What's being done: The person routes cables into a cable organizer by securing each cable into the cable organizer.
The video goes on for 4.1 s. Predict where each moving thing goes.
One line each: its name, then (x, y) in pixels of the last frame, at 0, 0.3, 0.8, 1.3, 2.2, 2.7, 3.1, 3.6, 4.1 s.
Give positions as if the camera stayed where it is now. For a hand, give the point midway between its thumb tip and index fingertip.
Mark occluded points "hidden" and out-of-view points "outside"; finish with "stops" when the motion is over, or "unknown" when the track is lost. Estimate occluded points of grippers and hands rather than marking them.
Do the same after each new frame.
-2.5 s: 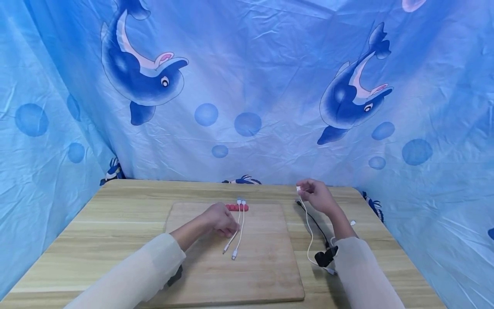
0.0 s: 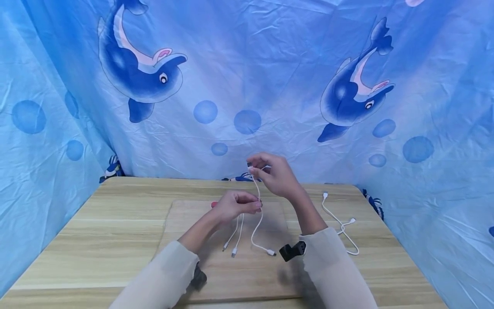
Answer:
white USB cable: (261, 217) (252, 223) (235, 228) (226, 236) stops
left hand: (256, 206) (250, 209) (236, 215) (227, 224) (225, 229) stops
right hand: (243, 167) (241, 169) (237, 177) (232, 189) (231, 198) stops

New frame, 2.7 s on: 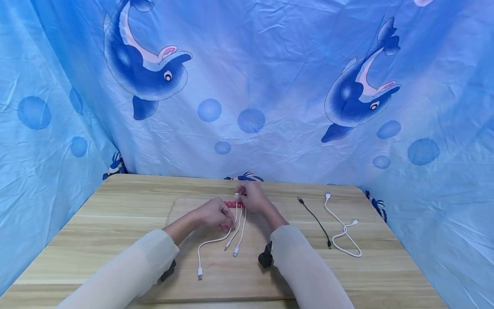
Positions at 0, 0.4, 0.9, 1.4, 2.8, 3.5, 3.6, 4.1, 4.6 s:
right hand: (233, 197) (233, 197) (232, 196) (232, 197) (236, 192) (258, 182) (263, 181) (287, 190) (297, 199)

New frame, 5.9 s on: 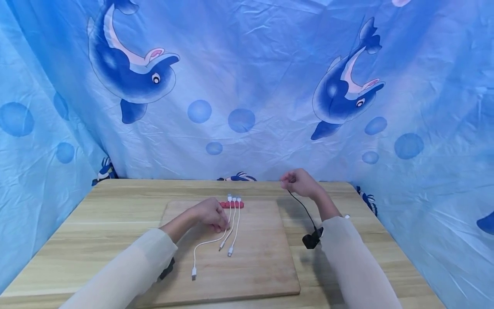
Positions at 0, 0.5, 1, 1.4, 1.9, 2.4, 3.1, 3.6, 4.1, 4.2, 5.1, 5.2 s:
short black cable: (304, 206) (292, 196) (273, 189) (254, 188) (234, 188) (228, 190) (223, 209) (221, 220) (223, 223) stops
left hand: (222, 229) (223, 223) (230, 213) (234, 201) (230, 192) (226, 194) (219, 206) (218, 216) (220, 222) stops
right hand: (278, 185) (270, 177) (254, 169) (239, 168) (226, 166) (222, 165) (226, 181) (224, 192) (222, 195) stops

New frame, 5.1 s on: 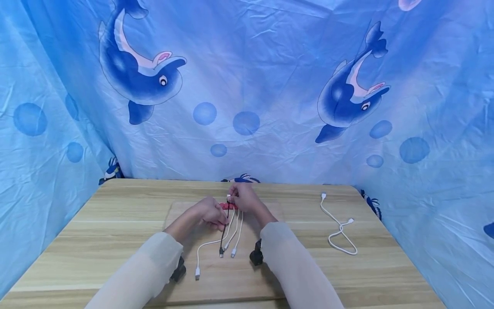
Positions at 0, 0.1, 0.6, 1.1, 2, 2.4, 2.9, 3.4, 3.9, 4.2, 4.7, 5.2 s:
long looped white cable: (342, 232) (342, 232) (342, 232) (342, 232) (342, 232) (341, 230) (340, 229) (340, 229) (339, 226) (337, 225) (338, 224) (332, 215)
right hand: (224, 199) (224, 199) (224, 199) (237, 190) (275, 181) (294, 184) (313, 194) (320, 198) (320, 197) (320, 197) (319, 195) (310, 182)

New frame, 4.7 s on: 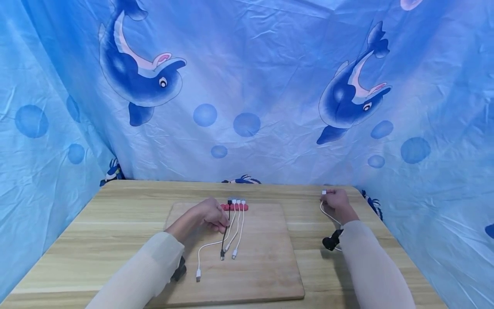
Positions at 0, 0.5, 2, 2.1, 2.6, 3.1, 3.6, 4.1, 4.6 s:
long looped white cable: (340, 227) (333, 218) (287, 204) (283, 203) (255, 207) (235, 217) (223, 226) (204, 234) (203, 238)
left hand: (224, 226) (223, 225) (238, 207) (239, 205) (244, 200) (236, 200) (222, 194) (217, 211) (215, 223)
right hand: (320, 197) (311, 184) (281, 153) (277, 152) (249, 154) (232, 158) (230, 163) (224, 180) (221, 192)

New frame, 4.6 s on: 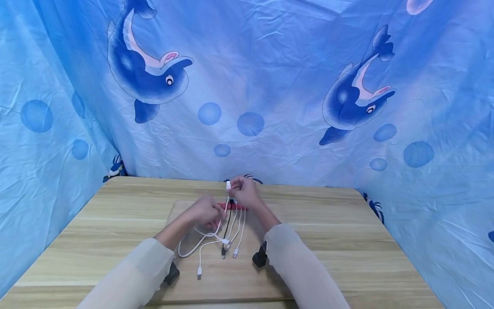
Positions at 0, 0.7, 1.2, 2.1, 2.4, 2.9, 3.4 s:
left hand: (218, 221) (216, 227) (215, 230) (214, 230) (214, 231) (215, 228) (211, 216)

